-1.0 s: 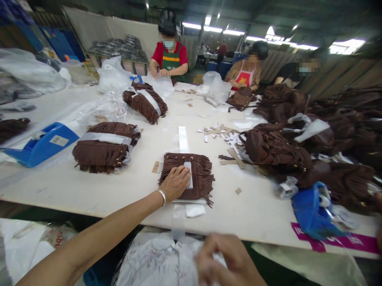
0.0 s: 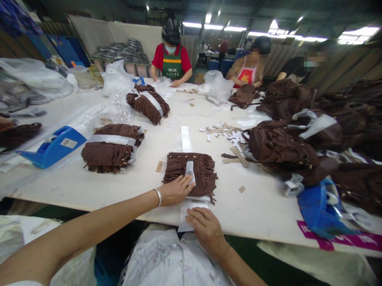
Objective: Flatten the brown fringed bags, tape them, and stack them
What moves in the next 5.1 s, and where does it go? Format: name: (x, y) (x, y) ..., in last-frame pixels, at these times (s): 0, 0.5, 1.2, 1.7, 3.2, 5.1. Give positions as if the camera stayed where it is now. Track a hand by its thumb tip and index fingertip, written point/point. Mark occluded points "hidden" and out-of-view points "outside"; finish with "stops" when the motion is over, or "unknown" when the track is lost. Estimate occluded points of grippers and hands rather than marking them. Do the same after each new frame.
translucent white wrapping strip: (186, 219) (185, 219) (192, 215) (196, 221) (196, 201) (195, 203)
left hand: (185, 193)/(194, 185) (184, 195)/(195, 186) (182, 185)/(196, 178) (185, 189)/(198, 182) (191, 193)/(198, 183) (186, 193)/(194, 182)
right hand: (192, 224)/(186, 220) (192, 222)/(185, 218) (199, 223)/(193, 218) (203, 224)/(196, 220) (209, 195)/(201, 191) (205, 202)/(200, 204)

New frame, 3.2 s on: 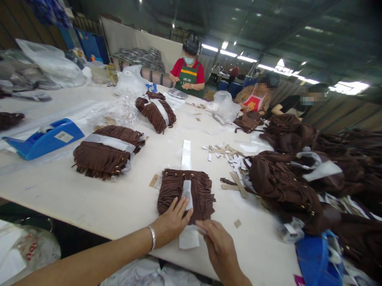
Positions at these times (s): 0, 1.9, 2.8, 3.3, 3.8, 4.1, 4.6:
translucent white wrapping strip: (188, 235) (186, 239) (187, 200) (187, 193) (180, 157) (184, 157) (186, 161)
left hand: (183, 220)/(193, 210) (178, 221)/(189, 208) (186, 213)/(188, 195) (190, 210)/(188, 193) (192, 211)/(188, 193) (190, 207)/(188, 194) (190, 210)/(188, 194)
right hand: (205, 233)/(197, 226) (199, 242)/(193, 243) (188, 189)/(191, 188) (190, 169)/(190, 168) (184, 161)/(187, 163) (188, 157)/(188, 158) (189, 159)/(190, 152)

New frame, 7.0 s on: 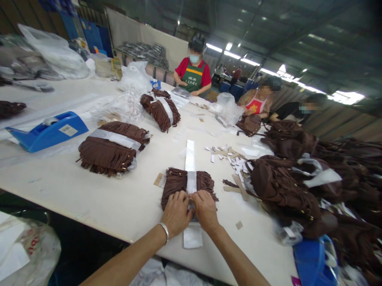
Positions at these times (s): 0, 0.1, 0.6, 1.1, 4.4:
translucent white wrapping strip: (192, 188) (192, 188) (191, 191) (191, 193) (194, 196)
left hand: (193, 209)/(192, 202) (192, 209)/(192, 201) (190, 201)/(190, 186) (185, 191)/(186, 191) (197, 200)/(196, 201)
right hand: (192, 198)/(191, 200) (192, 198)/(191, 200) (192, 200)/(190, 201) (191, 201)/(190, 200) outside

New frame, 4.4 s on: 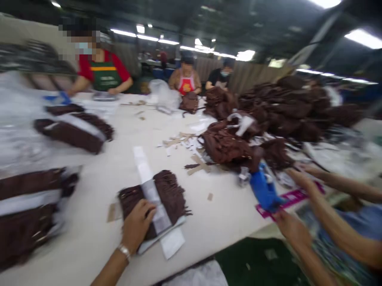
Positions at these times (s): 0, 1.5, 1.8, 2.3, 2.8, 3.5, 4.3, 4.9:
translucent white wrapping strip: (155, 204) (147, 201) (147, 204) (150, 208) (151, 204) stops
left hand: (152, 211)/(155, 210) (146, 212)/(148, 212) (146, 212)/(146, 211) (144, 210)/(146, 211) (155, 191)/(151, 177) (154, 189)/(147, 175) (148, 192)/(141, 179) (148, 224)/(145, 210)
right hand: (267, 209)/(269, 215) (154, 214)/(156, 211) (153, 216)/(157, 218) (169, 209)/(170, 207) (159, 206)/(158, 188) (153, 197)/(153, 182) (155, 194)/(153, 180) (170, 201)/(169, 188)

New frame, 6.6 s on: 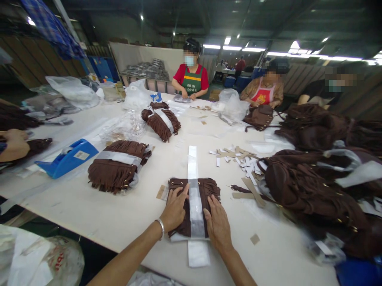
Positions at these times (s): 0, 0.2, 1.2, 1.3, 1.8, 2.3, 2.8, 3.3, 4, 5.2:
brown fringed bag: (194, 207) (194, 207) (194, 207) (194, 207) (194, 209) (194, 210) (193, 212) (187, 206) (195, 194) (195, 208)
translucent white wrapping strip: (196, 207) (196, 207) (196, 207) (196, 207) (194, 210) (195, 210) (192, 211) (180, 195) (186, 182) (191, 198)
left hand: (179, 210)/(188, 185) (176, 211)/(190, 190) (196, 207)/(190, 189) (196, 207)/(190, 188) (186, 237)/(189, 224) (191, 234)/(194, 241) (183, 233)/(189, 230) (156, 220)/(166, 205) (149, 214)/(150, 205) (176, 237)/(175, 240)
right hand: (206, 212)/(209, 198) (206, 213)/(208, 198) (201, 200)/(204, 186) (201, 199)/(203, 185) (202, 191)/(202, 181) (183, 186)/(191, 184) (186, 180)/(196, 188) (195, 178)/(195, 179) (203, 177)/(201, 181) (206, 195)/(206, 198)

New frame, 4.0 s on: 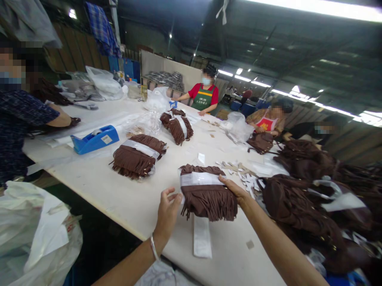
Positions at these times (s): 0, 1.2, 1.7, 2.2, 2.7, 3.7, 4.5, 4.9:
brown fringed bag: (207, 191) (203, 206) stops
translucent white wrapping strip: (202, 180) (201, 197) stops
left hand: (180, 194)/(177, 189) (187, 225)/(186, 227) (189, 221)/(184, 229) (186, 224)/(182, 229) (188, 225)/(184, 222) (182, 225)/(181, 230) (185, 237)/(186, 239) (186, 239)/(184, 247)
right hand: (218, 177)/(214, 181) (215, 196)/(213, 199) (212, 197)/(209, 200) (211, 198)/(210, 202) (216, 198)/(215, 201) (225, 232)/(227, 236) stops

